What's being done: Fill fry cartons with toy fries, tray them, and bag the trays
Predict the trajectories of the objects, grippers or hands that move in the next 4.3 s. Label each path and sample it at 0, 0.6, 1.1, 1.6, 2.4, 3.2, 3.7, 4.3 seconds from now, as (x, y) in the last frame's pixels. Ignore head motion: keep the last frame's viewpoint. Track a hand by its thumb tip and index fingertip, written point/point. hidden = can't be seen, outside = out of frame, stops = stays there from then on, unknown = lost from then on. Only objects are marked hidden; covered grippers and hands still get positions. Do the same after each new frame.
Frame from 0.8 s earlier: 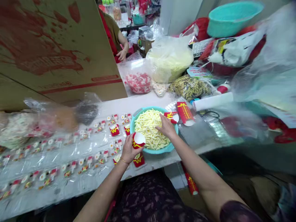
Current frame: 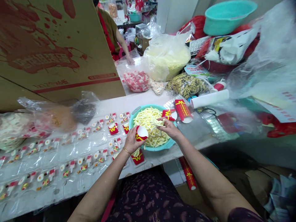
red fry carton with yellow W: (141, 134) (146, 129) (147, 128) (136, 128) (142, 128) (145, 132) (142, 129) (142, 131)
left hand: (145, 140)/(139, 125) (148, 135)/(144, 122) (151, 133)/(146, 121) (140, 133)/(134, 122) (146, 133)/(141, 121) (147, 129)/(143, 123) (143, 126)/(138, 121) (144, 130)/(140, 124)
right hand: (157, 127)/(156, 120) (149, 129)/(146, 125) (149, 128)/(147, 128) (145, 144)/(144, 146) (152, 122)/(153, 120) (149, 130)/(143, 131) (153, 125)/(152, 123) (148, 127)/(146, 127)

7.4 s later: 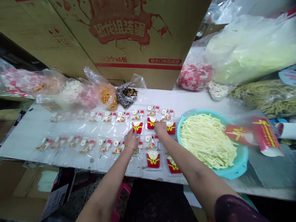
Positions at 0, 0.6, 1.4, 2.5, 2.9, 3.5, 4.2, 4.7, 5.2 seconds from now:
red fry carton with yellow W: (240, 134) (240, 134) (236, 133) (186, 147) (196, 142) (200, 141) (203, 142) (196, 140) (199, 139)
left hand: (138, 137)/(136, 131) (152, 131)/(152, 126) (189, 142)/(189, 137) (191, 155)/(185, 136) (201, 151)/(195, 132) (201, 148)/(200, 132) (207, 149)/(206, 137) (203, 146)/(192, 133) (205, 146)/(196, 133)
right hand: (157, 126)/(156, 127) (157, 128)/(154, 125) (245, 135)/(243, 136) (202, 132)/(196, 123) (226, 141)/(221, 129) (212, 142)/(204, 136) (209, 146)/(205, 146) (212, 132)/(208, 125) (220, 137)/(214, 132)

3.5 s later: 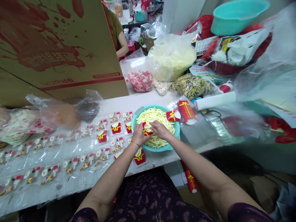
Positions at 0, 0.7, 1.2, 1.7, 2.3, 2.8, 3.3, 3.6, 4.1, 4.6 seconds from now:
red fry carton with yellow W: (147, 129) (147, 129) (142, 130) (144, 128) (140, 133) (113, 161) (105, 173) (104, 172) (106, 171) (108, 171)
left hand: (149, 135)/(145, 123) (151, 134)/(147, 125) (146, 133)/(140, 126) (148, 132)/(143, 125) (145, 135)/(140, 128) (115, 162)/(111, 155) (105, 179)/(105, 180) (103, 178)/(101, 174) (104, 176)/(101, 171) (109, 172)/(101, 168)
right hand: (151, 127)/(147, 125) (150, 132)/(147, 132) (154, 121)/(152, 116) (151, 122)/(149, 120) (142, 129)/(141, 129) (112, 158)/(115, 160) (101, 173)/(104, 173) (105, 170)/(106, 171) (116, 163)/(114, 163) (139, 157)/(136, 157)

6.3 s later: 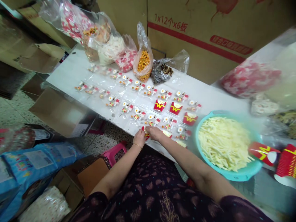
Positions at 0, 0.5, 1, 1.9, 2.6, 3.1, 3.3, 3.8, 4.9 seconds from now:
red fry carton with yellow W: (264, 153) (264, 153) (264, 153) (264, 153) (264, 147) (207, 143) (204, 139) (218, 139) (217, 140)
left hand: (146, 136)/(146, 134) (144, 138)/(143, 137) (145, 136)/(146, 134) (147, 133)/(149, 129) (213, 152)/(222, 140) (205, 151)/(210, 134) (203, 148)/(208, 130) (211, 145)/(222, 130) (214, 146)/(221, 133)

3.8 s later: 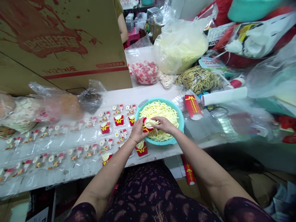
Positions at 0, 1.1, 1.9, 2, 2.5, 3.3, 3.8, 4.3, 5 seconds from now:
red fry carton with yellow W: (148, 125) (148, 126) (145, 126) (146, 125) (151, 125) (149, 125) (148, 129) (143, 131) (128, 136)
left hand: (148, 132)/(145, 118) (150, 131)/(146, 120) (147, 132)/(144, 120) (148, 131)/(144, 119) (153, 131)/(150, 118) (154, 131)/(149, 120) (152, 129)/(147, 122) (150, 130)/(146, 124) (137, 135)/(135, 129)
right hand: (153, 125)/(150, 121) (169, 123)/(166, 119) (163, 119)/(160, 115) (163, 119)/(161, 114) (154, 122)/(151, 119) (153, 126)/(147, 125) (160, 122)/(156, 121) (149, 128)/(144, 128) (134, 134)/(133, 138)

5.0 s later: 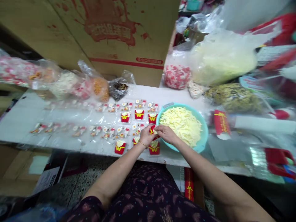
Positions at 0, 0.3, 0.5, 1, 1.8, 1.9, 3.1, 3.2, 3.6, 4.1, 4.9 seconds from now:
red fry carton with yellow W: (153, 131) (125, 142) (107, 147) (100, 149) (106, 145) (105, 146) (108, 146) stops
red fry carton with yellow W: hidden hidden hidden hidden hidden hidden hidden hidden (226, 149) (165, 134) (171, 127)
stack of red fry cartons: (222, 124) (222, 124) (222, 124) (222, 124) (222, 124) (222, 124) (211, 126) (209, 127) (217, 124) (214, 125) (214, 125)
left hand: (158, 133)/(156, 127) (132, 143)/(128, 135) (116, 147)/(109, 140) (107, 153)/(106, 152) (106, 149)/(104, 145) (106, 149)/(104, 146) (205, 140)/(214, 130) (208, 138)/(216, 131) (214, 154)/(228, 138) (169, 141)/(165, 126) (174, 135)/(170, 120)
right hand: (156, 131)/(154, 134) (128, 139)/(129, 143) (110, 145)/(111, 148) (101, 144)/(105, 147) (128, 146)/(124, 145) (132, 146)/(127, 146) unknown

